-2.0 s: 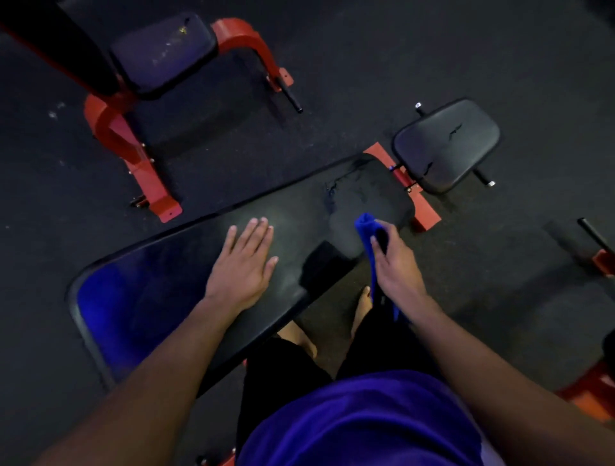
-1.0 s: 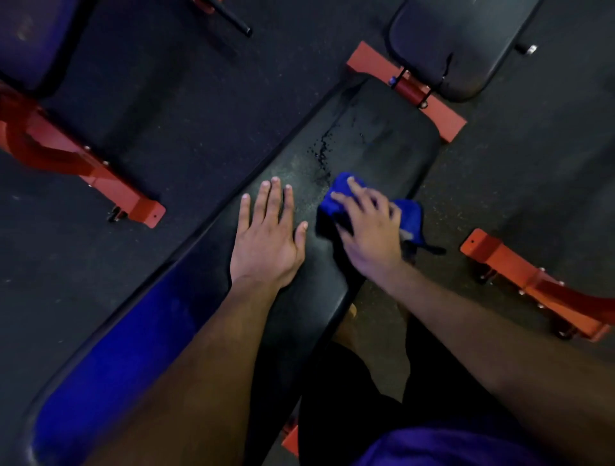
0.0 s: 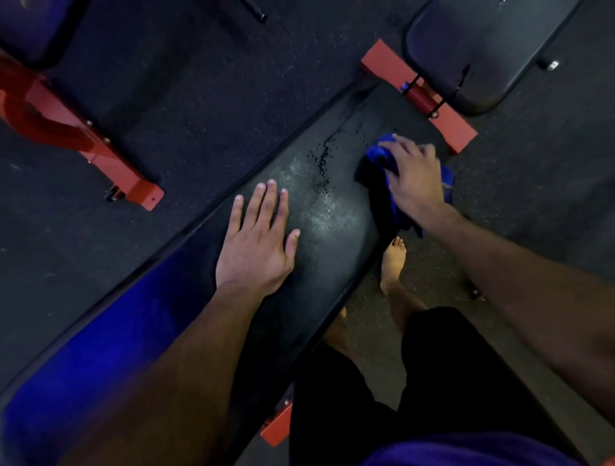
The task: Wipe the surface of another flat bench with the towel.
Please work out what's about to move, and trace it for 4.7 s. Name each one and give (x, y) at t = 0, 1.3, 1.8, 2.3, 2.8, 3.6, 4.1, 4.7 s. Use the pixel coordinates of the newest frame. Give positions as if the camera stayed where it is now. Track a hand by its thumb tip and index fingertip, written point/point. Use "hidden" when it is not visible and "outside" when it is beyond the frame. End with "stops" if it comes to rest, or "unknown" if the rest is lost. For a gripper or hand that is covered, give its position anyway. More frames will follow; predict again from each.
blue and black towel: (408, 178) (350, 139) (350, 137) (449, 146) (419, 152) (429, 110) (426, 132) (454, 136)
left hand: (292, 227)/(277, 189) (292, 228)/(276, 189) (293, 229)/(277, 189) (300, 229)/(280, 191) (342, 163)/(332, 127) (345, 164)/(332, 126) (346, 164)/(332, 126) (372, 125)/(347, 109)
right hand: (385, 168)/(382, 140) (294, 140)/(297, 120) (295, 142)/(295, 121) (457, 114)/(456, 103) (421, 124)/(430, 121) (385, 73)/(392, 70) (425, 113)/(431, 107) (451, 117)/(453, 99)

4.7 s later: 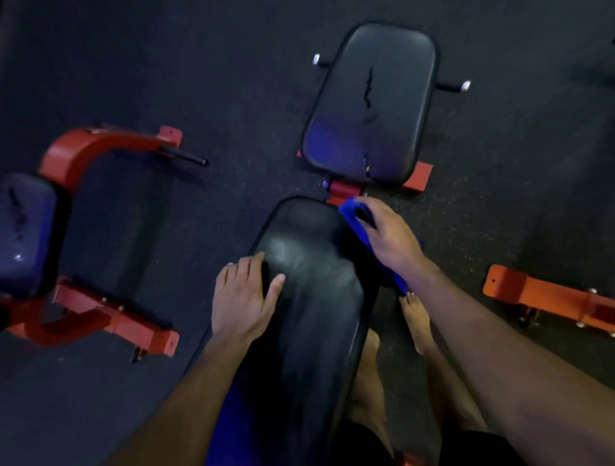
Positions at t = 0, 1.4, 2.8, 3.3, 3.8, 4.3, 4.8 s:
blue and black towel: (370, 235) (429, 76) (430, 119) (393, 31) (408, 38) (387, 19) (437, 110)
left hand: (279, 274)/(261, 256) (363, 128)/(357, 91) stops
right hand: (358, 221)/(353, 204) (432, 42)/(436, 38) (435, 96)/(445, 80) (348, 29)/(346, 17) (388, 19)/(399, 15) (335, 45)/(337, 36) (442, 67)/(445, 70)

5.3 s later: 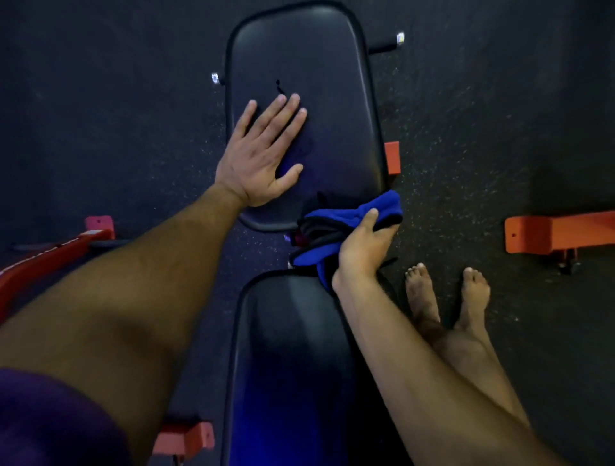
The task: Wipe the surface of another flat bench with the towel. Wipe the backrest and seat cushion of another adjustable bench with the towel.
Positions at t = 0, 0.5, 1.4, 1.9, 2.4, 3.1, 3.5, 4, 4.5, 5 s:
blue and black towel: (341, 231) (321, 242) outside hidden hidden hidden hidden hidden hidden outside
left hand: (295, 161)/(294, 109) (290, 157)/(292, 107) (375, 188)/(336, 113) unknown
right hand: (372, 216)/(390, 216) (350, 230)/(370, 228) outside unknown

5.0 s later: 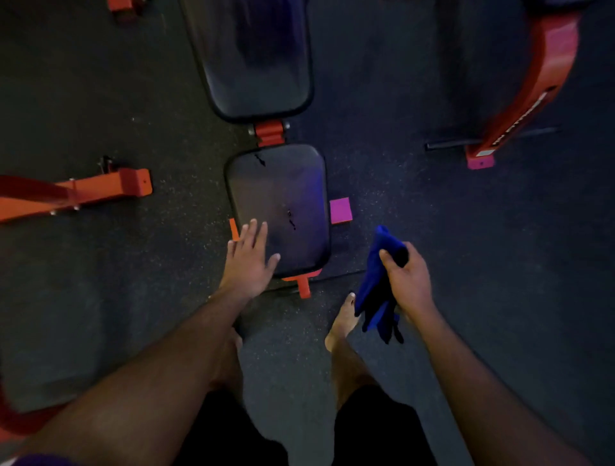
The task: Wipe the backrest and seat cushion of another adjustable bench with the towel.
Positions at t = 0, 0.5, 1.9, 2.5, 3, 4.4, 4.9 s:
blue and black towel: (381, 283) (321, 242) (324, 218) (311, 144) (270, 146) (296, 139) (303, 144)
left hand: (276, 250)/(261, 220) (275, 205)/(262, 180) (272, 205)/(261, 178) (273, 206)/(262, 179) (272, 206)/(262, 180) (271, 207)/(262, 181) (256, 110)/(264, 84)
right hand: (381, 248)/(381, 246) (322, 233)/(326, 230) (322, 195)/(327, 188) (292, 140)/(291, 126) (251, 155)/(240, 150) (272, 146)/(274, 132) (284, 158)/(284, 138)

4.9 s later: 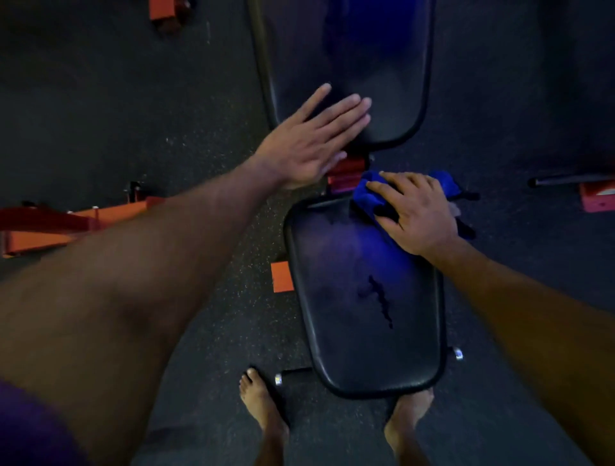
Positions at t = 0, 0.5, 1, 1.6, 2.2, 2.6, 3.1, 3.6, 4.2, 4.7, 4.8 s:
blue and black towel: (408, 197) (389, 205) (387, 210) (361, 215) (416, 275) (411, 359) (428, 278) (426, 255) (384, 314) (380, 332) (377, 303)
left hand: (343, 147)/(362, 108) (339, 137)/(366, 102) (340, 138)/(365, 102) (337, 138)/(362, 105) (330, 228)/(332, 196) (332, 246)/(323, 213) (327, 242)/(322, 213) (326, 243)/(322, 213) (288, 242)/(299, 212) (329, 233)/(346, 208) (329, 230)/(345, 207)
right hand: (378, 217)/(376, 185) (322, 229)/(321, 196) (329, 225)/(324, 194) (302, 239)/(296, 209) (376, 262)/(381, 235) (379, 373)/(372, 323) (409, 299)/(402, 253) (413, 247)/(400, 211) (355, 306)/(339, 271) (345, 336)/(327, 296) (337, 293)/(332, 257)

